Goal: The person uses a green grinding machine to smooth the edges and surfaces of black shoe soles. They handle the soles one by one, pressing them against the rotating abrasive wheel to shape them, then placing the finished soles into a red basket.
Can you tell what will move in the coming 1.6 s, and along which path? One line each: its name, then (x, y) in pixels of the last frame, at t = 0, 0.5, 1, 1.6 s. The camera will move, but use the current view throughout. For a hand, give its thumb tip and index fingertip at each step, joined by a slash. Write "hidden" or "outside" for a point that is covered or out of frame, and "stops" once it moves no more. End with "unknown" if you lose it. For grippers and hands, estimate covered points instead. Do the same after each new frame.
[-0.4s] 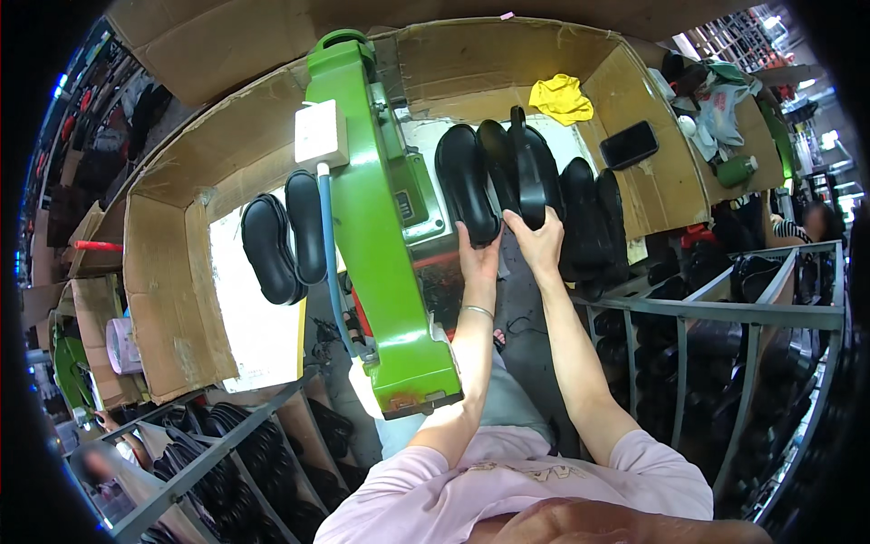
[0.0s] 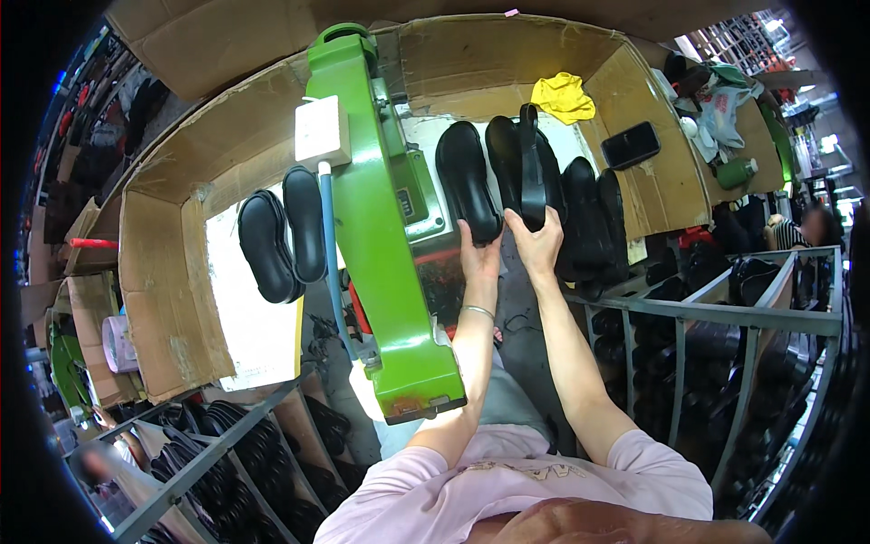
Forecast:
left hand: (458, 222)/(474, 214) (452, 228)/(475, 219) (474, 216)/(444, 215) (574, 220)/(577, 237)
right hand: (511, 214)/(524, 206) (469, 236)/(484, 205) (567, 299)/(566, 298) (593, 261)/(597, 246)

